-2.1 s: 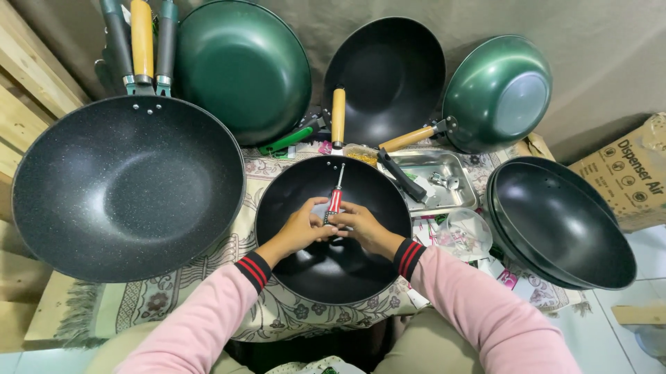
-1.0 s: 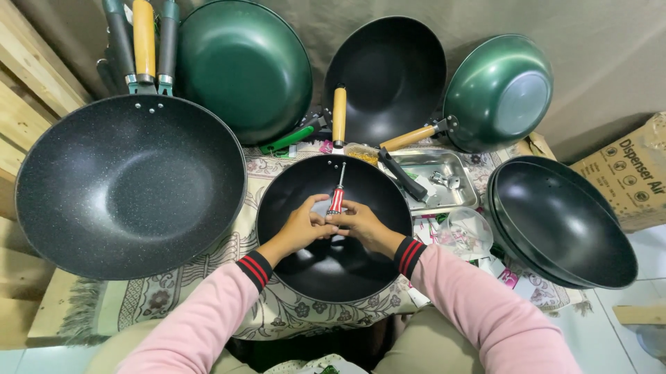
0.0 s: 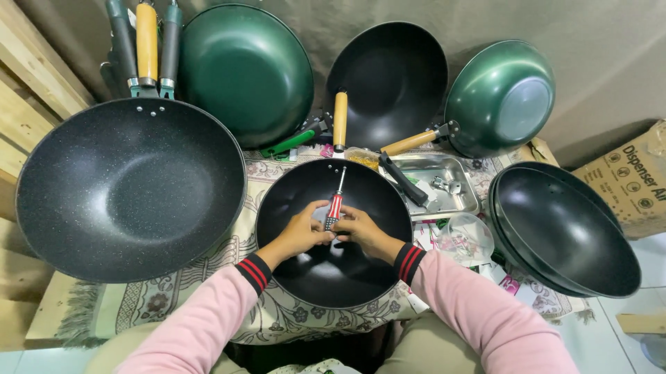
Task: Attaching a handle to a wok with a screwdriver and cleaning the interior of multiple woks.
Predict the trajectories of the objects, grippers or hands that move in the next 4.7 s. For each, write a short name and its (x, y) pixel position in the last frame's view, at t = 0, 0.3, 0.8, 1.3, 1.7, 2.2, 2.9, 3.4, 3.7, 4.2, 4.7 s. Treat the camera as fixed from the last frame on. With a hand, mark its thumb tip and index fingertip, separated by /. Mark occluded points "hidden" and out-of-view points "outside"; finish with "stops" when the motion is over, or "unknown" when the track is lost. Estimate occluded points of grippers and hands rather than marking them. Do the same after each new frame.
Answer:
red-and-white handled screwdriver: (336, 204) (337, 201) (336, 201) (339, 202) (339, 200) (342, 203) (427, 169) (420, 182) stops
black wok with wooden handle: (334, 233) (334, 233) (334, 233) (334, 233) (334, 233) (334, 233) (334, 233) (329, 234) (327, 237) (321, 255) (315, 265)
left hand: (332, 239)/(328, 205) (335, 234)/(328, 203) (333, 235)/(327, 202) (335, 233)/(328, 200) (336, 229)/(326, 198) (341, 238)/(336, 205) (423, 204)/(414, 175) (408, 208)/(406, 196) (369, 166)/(352, 145) (388, 198)/(377, 174) (396, 227)/(391, 199)
right hand: (330, 227)/(332, 207) (325, 222)/(328, 207) (326, 220)/(331, 205) (326, 221)/(333, 207) (330, 217)/(336, 207) (332, 219)/(333, 210) (414, 176)/(420, 175) (409, 183)/(412, 175) (390, 189)/(390, 186) (415, 176)/(417, 174) (453, 167)/(444, 168)

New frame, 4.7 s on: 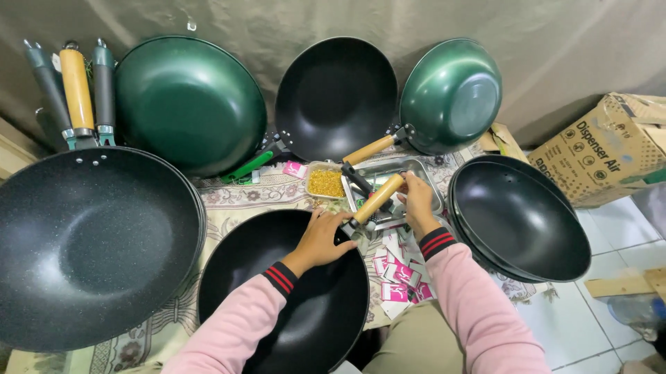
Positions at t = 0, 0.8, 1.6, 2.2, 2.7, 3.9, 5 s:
left hand: (357, 244)/(350, 215) (363, 247)/(347, 226) (360, 249)/(347, 227) (349, 229)/(341, 224) (312, 191)/(310, 189) (326, 184)/(331, 188) (326, 186)/(329, 188)
right hand: (409, 172)/(401, 174) (409, 174)/(393, 178) (406, 175)/(404, 178) (343, 185)/(340, 181) (328, 182)/(331, 183) (343, 168)/(340, 167) (339, 165)/(337, 163)

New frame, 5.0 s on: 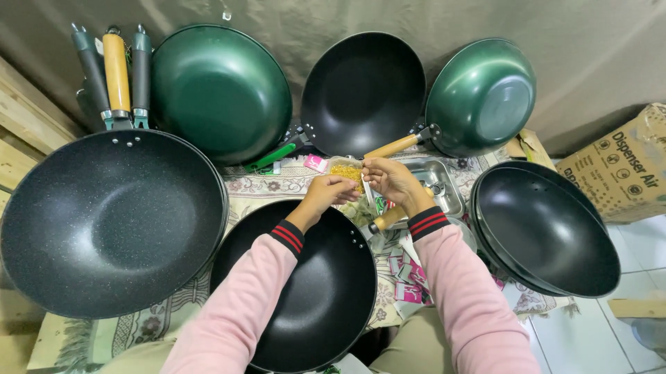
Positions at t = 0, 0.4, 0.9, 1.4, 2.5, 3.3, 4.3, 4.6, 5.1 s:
small gold pin: (362, 171) (357, 167) (359, 166) (351, 166) (344, 181) (341, 179) (373, 170) (409, 178) hidden
left hand: (353, 183)/(355, 184) (342, 177)/(346, 178) (331, 170)/(332, 175) (344, 169)/(342, 173) (341, 185)/(343, 187) (337, 184)/(342, 187) (354, 170)/(351, 172) (377, 182)/(372, 178) (418, 249)/(415, 247)
right hand: (367, 162)/(365, 161) (365, 171)/(360, 163) (372, 173)/(367, 160) (366, 177)/(358, 164) (345, 182)/(347, 178) (341, 179)/(346, 180) (382, 176)/(384, 175) (412, 181)/(414, 181) (433, 207)/(438, 210)

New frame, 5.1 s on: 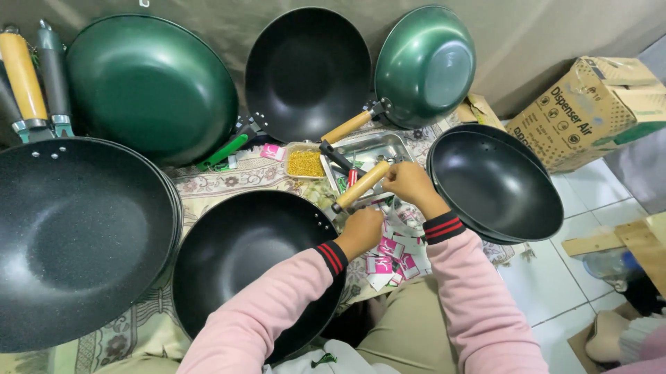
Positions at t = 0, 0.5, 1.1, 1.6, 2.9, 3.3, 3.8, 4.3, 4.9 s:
pink-and-white paper tag: hidden hidden hidden (304, 211) (274, 210) (272, 219) (267, 217) (267, 215) (273, 219)
left hand: (376, 226)/(373, 224) (388, 252)/(391, 238) (379, 248)/(380, 241) (297, 206)/(298, 197) (275, 220)/(274, 205) (270, 215)/(275, 203) (265, 215)/(265, 215) (263, 217)/(262, 218) (274, 221)/(272, 222)
right hand: (384, 183)/(390, 185) (392, 190)/(397, 195) (385, 188)/(390, 189) (309, 206)/(309, 203) (273, 210)/(275, 210) (271, 212)/(274, 210) (273, 213)/(276, 214) stops

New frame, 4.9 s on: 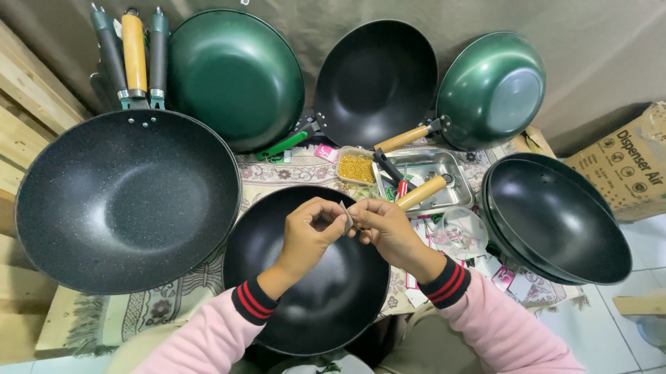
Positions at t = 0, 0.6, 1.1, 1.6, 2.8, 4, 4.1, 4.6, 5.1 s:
black wok with wooden handle: (307, 270) (307, 270) (307, 270) (307, 270) (307, 270) (294, 281) (294, 286) (293, 287) (296, 280)
pink-and-white paper tag: (346, 216) (342, 213) (341, 221) (345, 215) hidden (426, 187) (423, 183) hidden hidden
left hand: (348, 218)/(345, 219) (338, 219)/(334, 221) (336, 221)/(336, 220) (328, 206)/(328, 205) (428, 204)/(424, 203) (398, 209)/(384, 203) (393, 208)/(379, 204) (399, 200)/(386, 187) (419, 175)/(416, 173)
right hand: (347, 209)/(349, 216) (347, 222)/(346, 217) (349, 227)/(349, 221) (357, 227)/(352, 220) (430, 206)/(431, 199) (436, 185)/(435, 183) (431, 183)/(429, 181) (417, 176)/(413, 175) (417, 173)/(414, 171)

